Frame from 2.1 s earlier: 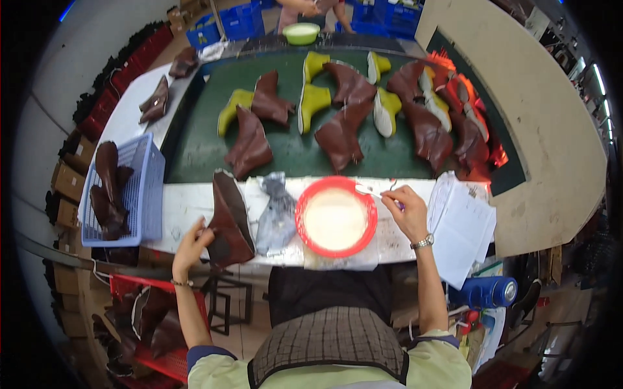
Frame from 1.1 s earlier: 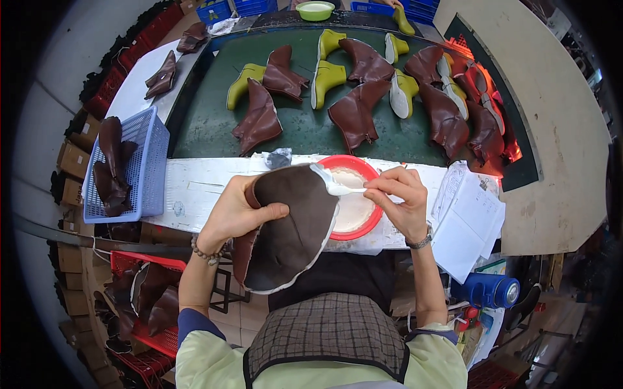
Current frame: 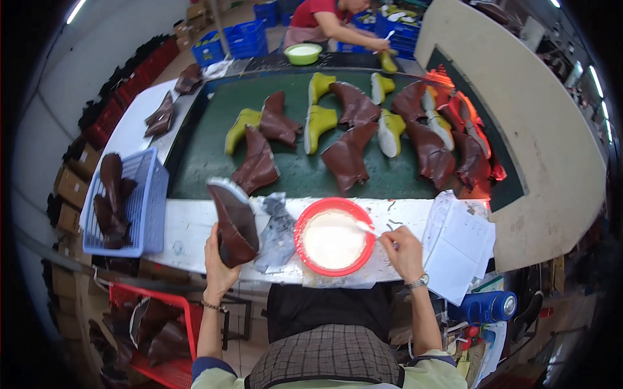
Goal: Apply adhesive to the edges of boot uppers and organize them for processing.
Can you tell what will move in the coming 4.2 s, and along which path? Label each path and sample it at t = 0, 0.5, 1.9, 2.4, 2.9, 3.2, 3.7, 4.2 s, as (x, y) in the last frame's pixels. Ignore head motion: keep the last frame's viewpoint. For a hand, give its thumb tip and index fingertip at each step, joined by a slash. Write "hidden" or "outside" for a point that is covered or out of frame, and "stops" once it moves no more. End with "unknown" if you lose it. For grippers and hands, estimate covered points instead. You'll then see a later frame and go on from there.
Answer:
white glue toothbrush: (375, 232) (344, 204) (352, 232) (332, 230) (300, 235) (317, 230) (395, 211) (397, 218)
brown leather boot upper: (234, 224) (289, 222) (261, 245) (272, 266) (313, 291) (297, 282) (204, 187) (217, 120)
left hand: (242, 258)/(216, 223) (280, 278)/(263, 238) (228, 278)/(225, 242) (233, 289)/(235, 250) (265, 306)/(294, 289) (254, 300)/(277, 277) (203, 227)/(205, 226) (219, 138)/(218, 141)
right hand: (379, 242)/(382, 238) (355, 211)/(354, 201) (359, 233)/(361, 231) (345, 233)/(342, 224) (316, 231)/(311, 222) (328, 228)/(325, 219) (395, 214)/(389, 216) (397, 224)/(393, 227)

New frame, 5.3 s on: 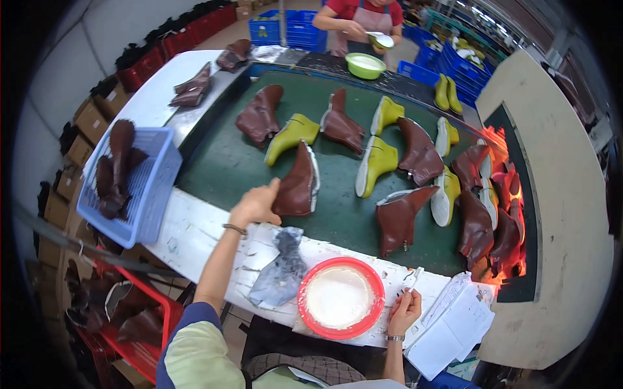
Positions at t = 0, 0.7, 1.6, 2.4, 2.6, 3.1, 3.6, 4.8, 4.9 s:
white glue toothbrush: (412, 285) (416, 273) (351, 298) (345, 307) (334, 315) (365, 296) (361, 301) (388, 298) (387, 290)
brown leather boot upper: (142, 327) (137, 348) (231, 263) (270, 321) (270, 307) (249, 262) (263, 278) (262, 254) (263, 283)
brown leather boot upper: (297, 185) (319, 185) stops
left hand: (277, 218)/(281, 182) (134, 314)/(108, 315) (246, 259)/(211, 218) (276, 314)/(277, 304) (273, 299)/(275, 287) (252, 300)/(232, 239) (238, 312)/(238, 279) (262, 324)/(260, 286) (250, 352)/(270, 322)
right hand: (407, 293)/(404, 291) (415, 280)/(410, 281) (358, 304)/(360, 303) (352, 313)/(355, 306) (342, 320)/(344, 314) (375, 303)/(377, 300) (369, 310)/(373, 304) (347, 311)/(355, 288) (358, 306)/(347, 277)

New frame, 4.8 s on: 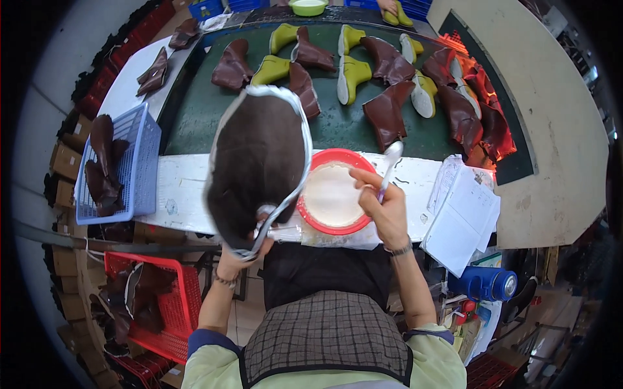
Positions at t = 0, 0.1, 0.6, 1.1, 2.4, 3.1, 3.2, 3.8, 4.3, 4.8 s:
white glue toothbrush: (387, 171) (383, 159) (372, 159) (363, 184) (293, 199) (405, 169) (405, 169) (410, 173) (407, 179) (400, 166)
brown leather boot upper: (257, 167) (264, 188) (253, 203) (265, 218) (322, 256) (218, 110) (222, 114) stops
brown leather boot upper: (105, 142) (105, 142) (105, 142) (105, 142) (105, 142) (105, 142) (105, 142) (105, 142) (107, 143) (212, 178)
left hand: (275, 242)/(263, 201) (269, 269)/(281, 231) (248, 278)/(265, 238) (204, 264)/(234, 225) (254, 275)/(306, 253) (220, 131)/(203, 115) (200, 129)/(186, 114) (188, 116)/(181, 98) (110, 162)/(99, 157) (194, 193)/(199, 173)
right hand: (352, 194)/(353, 171) (360, 178)/(342, 160) (356, 174)/(357, 164) (373, 189)/(375, 184) (313, 194)/(306, 185) (407, 177)/(401, 179) (407, 178)/(401, 179) (411, 182)/(405, 183) (413, 184)/(407, 186) (403, 174)/(397, 174)

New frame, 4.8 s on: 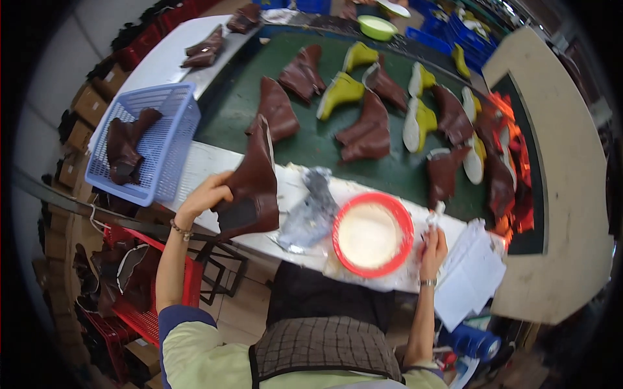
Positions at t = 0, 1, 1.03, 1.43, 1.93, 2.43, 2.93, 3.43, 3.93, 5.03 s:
white glue toothbrush: (434, 222) (388, 233) (387, 234) (375, 248) (399, 238) (364, 252) (373, 247) (368, 245) (370, 237) (371, 241)
brown leather boot upper: (250, 185) (307, 268) (310, 266) (306, 222) (279, 202) (313, 222) (326, 196) (315, 175) (292, 253) (311, 272)
left hand: (227, 195)/(236, 174) (315, 259)/(317, 254) (315, 256)/(317, 252) (299, 210)/(300, 207) (273, 247)/(255, 191) (288, 269)/(287, 232) (305, 254)/(283, 202) (291, 232)/(285, 184) (233, 269)/(267, 224) (247, 288)/(300, 262)
right hand: (435, 230)/(430, 228) (399, 240)/(401, 231) (399, 241)/(400, 231) (383, 257)/(386, 248) (407, 246)/(410, 242) (374, 260)/(376, 253) (381, 253)/(386, 243) (380, 255)/(381, 249) (387, 246)/(391, 239) (382, 241)/(385, 233)

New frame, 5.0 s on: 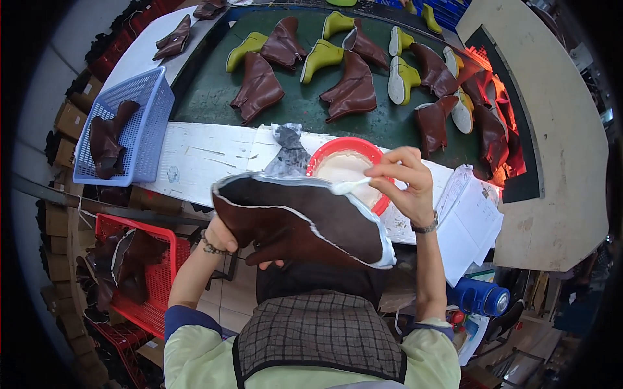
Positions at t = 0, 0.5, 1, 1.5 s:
white glue toothbrush: (358, 183) (420, 162) (417, 173) (414, 175)
brown leather boot upper: (297, 222) (205, 147) (200, 55) (217, 51)
left hand: (230, 248)/(285, 216) (193, 186)/(216, 151) (196, 70)/(197, 68) (206, 81)/(194, 65)
right hand: (371, 183)/(371, 173) (419, 169)/(413, 169) (411, 181)/(410, 183) (406, 187)/(408, 186)

